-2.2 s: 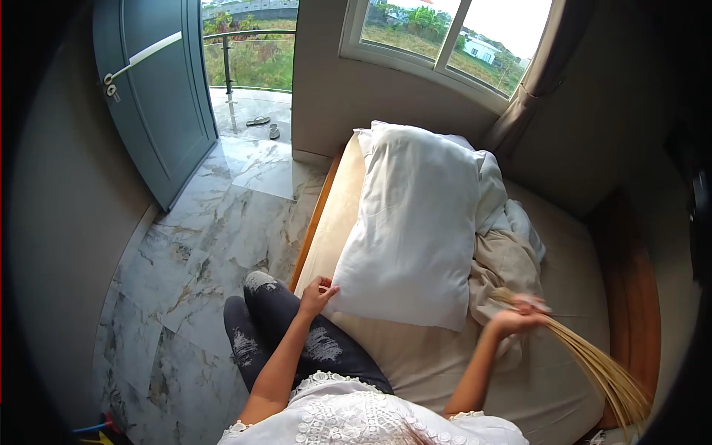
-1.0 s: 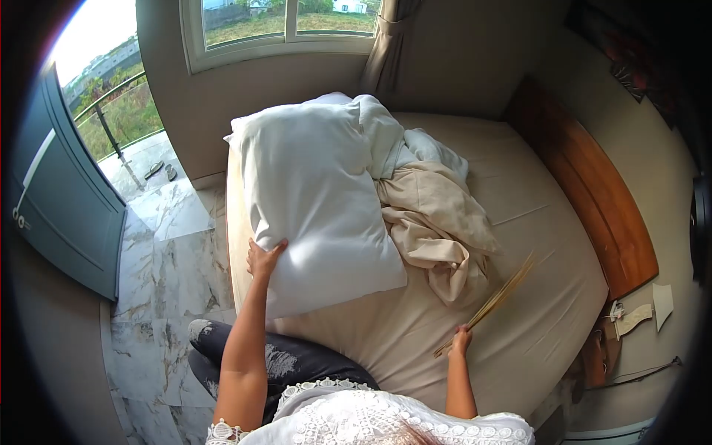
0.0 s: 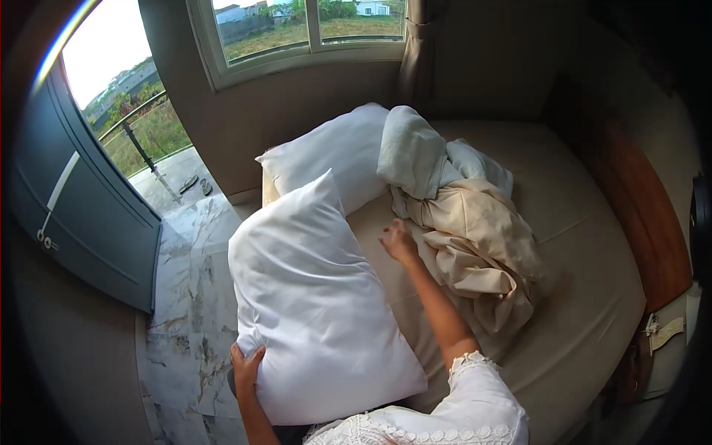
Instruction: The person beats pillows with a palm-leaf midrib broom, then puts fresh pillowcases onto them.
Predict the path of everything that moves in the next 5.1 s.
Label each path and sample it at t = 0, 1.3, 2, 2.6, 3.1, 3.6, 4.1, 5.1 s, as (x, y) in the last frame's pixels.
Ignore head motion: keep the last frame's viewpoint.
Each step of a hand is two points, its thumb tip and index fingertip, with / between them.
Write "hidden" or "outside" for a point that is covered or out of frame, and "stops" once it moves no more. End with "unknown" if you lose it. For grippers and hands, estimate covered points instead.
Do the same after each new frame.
white pillow: (317, 311) (293, 342) (293, 342) (293, 342) (293, 342) (293, 342) (293, 342) (254, 294)
cream pillowcase: hidden (177, 228) (178, 259) (145, 369) (148, 356) (159, 321) (224, 323) (178, 347)
beige pillowcase: (478, 228) (273, 270) (419, 183) (417, 241) stops
beige pillowcase: (495, 291) (403, 311) (361, 357) stops
left hand: (262, 350)/(244, 340) (120, 178)/(128, 169) (82, 290)/(86, 292) (121, 310)/(116, 298) (97, 379)/(95, 375) (184, 395)/(182, 387) (205, 362)/(207, 365) (137, 316)/(140, 308)
right hand: (378, 242)/(386, 233) (376, 300)/(369, 269) (527, 157)/(520, 165) (160, 341)/(156, 310) (158, 256)/(159, 244) (229, 260)/(230, 257) (266, 246)/(268, 221) (282, 216)/(281, 222)

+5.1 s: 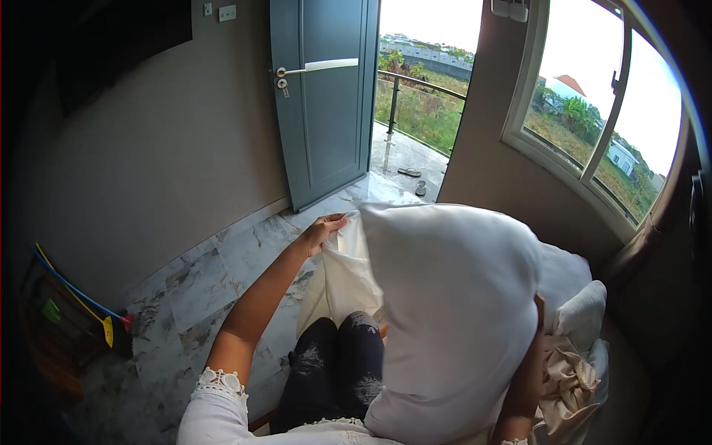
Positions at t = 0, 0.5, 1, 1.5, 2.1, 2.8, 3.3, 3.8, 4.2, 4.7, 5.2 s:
white pillow: (451, 311) (350, 333) (329, 343) (343, 330) (356, 334) (364, 339) (462, 255) (439, 365) (449, 368) (439, 364) (440, 373)
cream pillowcase: (345, 273) (358, 233) (334, 250) (313, 243) (300, 288) (288, 309) (324, 229) (424, 266) (419, 290) (417, 293) (432, 301)
left hand: (345, 221)/(351, 220) (332, 206)/(339, 209) (290, 272)/(297, 266) (221, 281)/(218, 279) (313, 356)/(312, 354) (329, 353)/(322, 353) (448, 305)/(453, 292) (371, 320)/(365, 310) (379, 338)/(377, 336) (413, 325)/(403, 319) (451, 347)/(436, 334)
right hand: (520, 290)/(509, 290) (358, 283)/(358, 281) (364, 272)/(356, 275) (399, 262)/(391, 270) (393, 254)/(391, 264) (385, 297)/(392, 293) (486, 305)/(514, 274) (414, 407)/(416, 391) (410, 375)/(425, 364) (464, 331)/(476, 323) (458, 335)/(482, 326)

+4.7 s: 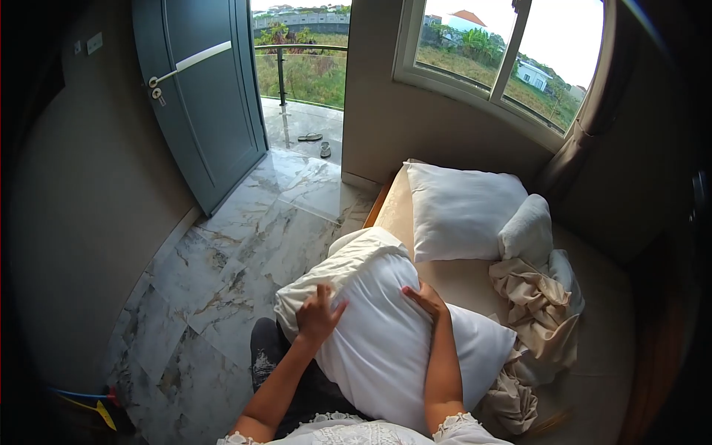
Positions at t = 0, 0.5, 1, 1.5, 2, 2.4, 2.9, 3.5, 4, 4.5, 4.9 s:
white pillow: (389, 328) (396, 337) (406, 334) (383, 335) (393, 323) (394, 316) (398, 319) (398, 317) (407, 317) (407, 324) (399, 327)
cream pillowcase: (334, 267) (350, 272) (355, 279) (352, 273) (345, 272) (343, 279) (348, 283) (347, 282) (352, 278) (350, 276) (345, 277)
left hand: (341, 302)/(329, 299) (388, 314)/(367, 305) (401, 329)/(397, 321) (316, 341)/(290, 320) (324, 318)/(319, 306) (307, 303)/(301, 301) (332, 330)/(324, 332) (324, 305)/(315, 310) (339, 288)/(331, 287) (366, 279)/(359, 278) (371, 306)/(368, 304)
right hand: (400, 288)/(413, 274) (395, 295)/(419, 276) (409, 299)/(426, 275) (418, 285)/(432, 280) (355, 339)/(354, 313) (369, 322)/(374, 307) (358, 321)/(360, 302) (349, 324)/(363, 302) (342, 338)/(347, 328) (353, 350)/(347, 330) (425, 295)/(431, 281)

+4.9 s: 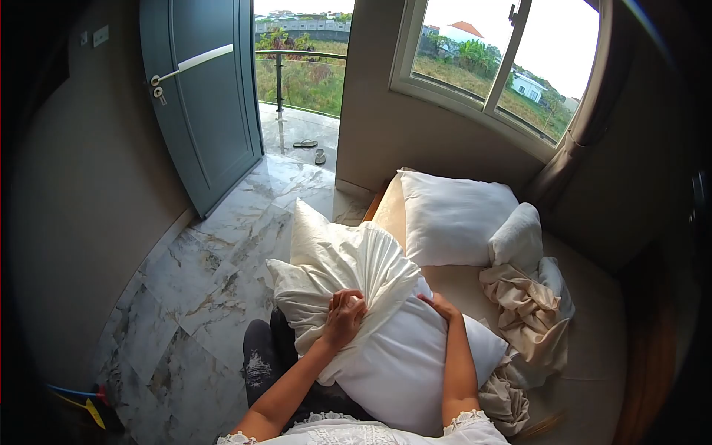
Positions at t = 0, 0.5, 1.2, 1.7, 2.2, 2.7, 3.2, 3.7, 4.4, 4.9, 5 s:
white pillow: (392, 328) (402, 313) (365, 314) (357, 320) (365, 335) (362, 344) (366, 328) (411, 279) (371, 300) (371, 287) (367, 303)
cream pillowcase: (339, 278) (368, 237) (314, 266) (314, 283) (301, 303) (302, 298) (327, 295) (369, 207) (312, 263) (329, 251) (330, 262)
left hand: (364, 306)/(361, 305) (400, 271)/(392, 267) (281, 288)/(279, 286) (283, 293)/(273, 290) (323, 343)/(312, 339) (345, 335)/(342, 330) (367, 266)/(357, 267) (370, 238)/(347, 213) (335, 271)/(337, 272) (322, 294)/(315, 293) (321, 299)/(308, 290)
right hand: (417, 297)/(422, 285) (419, 314)/(444, 290) (325, 331)/(322, 319) (313, 351)/(310, 338) (411, 389)/(402, 374) (416, 309)/(423, 305) (405, 323)/(410, 302) (414, 321)/(432, 307) (394, 334)/(414, 323) (358, 364)/(355, 362) (346, 366)/(341, 362)

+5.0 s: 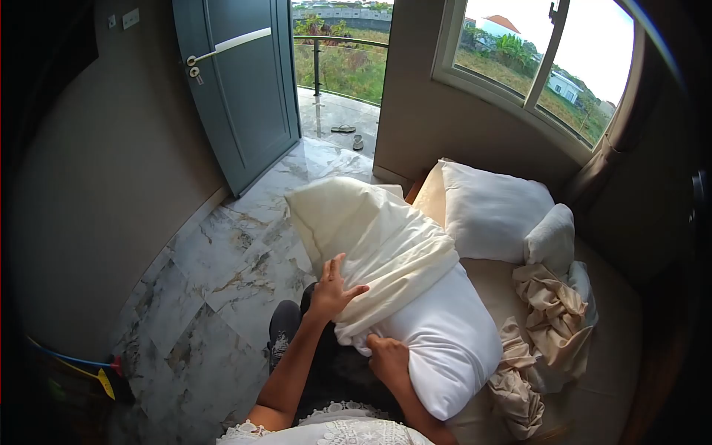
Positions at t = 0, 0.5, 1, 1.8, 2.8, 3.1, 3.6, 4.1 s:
white pillow: (406, 289) (403, 292) (403, 295) (464, 249) (399, 291) (397, 294) (398, 308) (395, 307)
cream pillowcase: (373, 245) (368, 257) (378, 257) (440, 193) (374, 264) (369, 273) stops
left hand: (360, 282)/(347, 272) (368, 310)/(366, 309) (387, 291)/(375, 287) (437, 224)/(428, 204) (342, 280)/(333, 267) (351, 337)/(356, 332) (397, 285)/(388, 280) (397, 282)/(389, 281)
right hand: (378, 352)/(374, 348) (372, 367)/(383, 347) (438, 294)/(455, 282) (437, 319)/(437, 302) (375, 337)/(371, 332) (365, 361)/(370, 349) (465, 335)/(480, 324) (470, 296)/(471, 304)

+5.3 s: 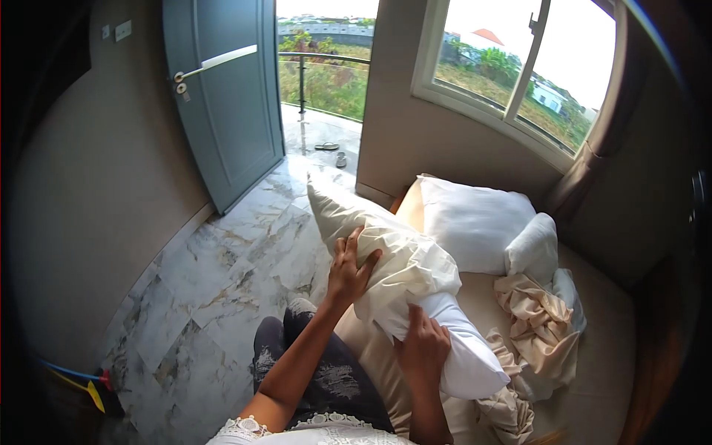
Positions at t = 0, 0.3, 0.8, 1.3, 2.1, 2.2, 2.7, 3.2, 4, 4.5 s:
white pillow: (406, 278) (379, 282) (356, 304) (357, 320) (373, 323) (385, 316) (398, 251) (346, 307) (342, 306) (324, 313)
cream pillowcase: (384, 245) (358, 256) (340, 280) (340, 281) (346, 287) (368, 271) (403, 225) (347, 269) (344, 284) (324, 303)
left hand: (373, 250)/(354, 230) (345, 284)/(344, 284) (327, 309)/(330, 308) (368, 332)/(355, 304) (391, 306)/(385, 290) (401, 292)/(400, 275) (348, 279)/(339, 260) (274, 308)/(272, 298) (311, 354)/(297, 309) (282, 402)/(268, 384)
right hand: (404, 333)/(413, 309) (378, 327)/(383, 308) (335, 347)/(333, 337) (423, 352)/(437, 333) (444, 323)/(454, 305) (451, 312)/(468, 293) (350, 331)/(348, 312) (338, 309)/(332, 286) (401, 336)/(403, 328) (401, 346)/(404, 341)

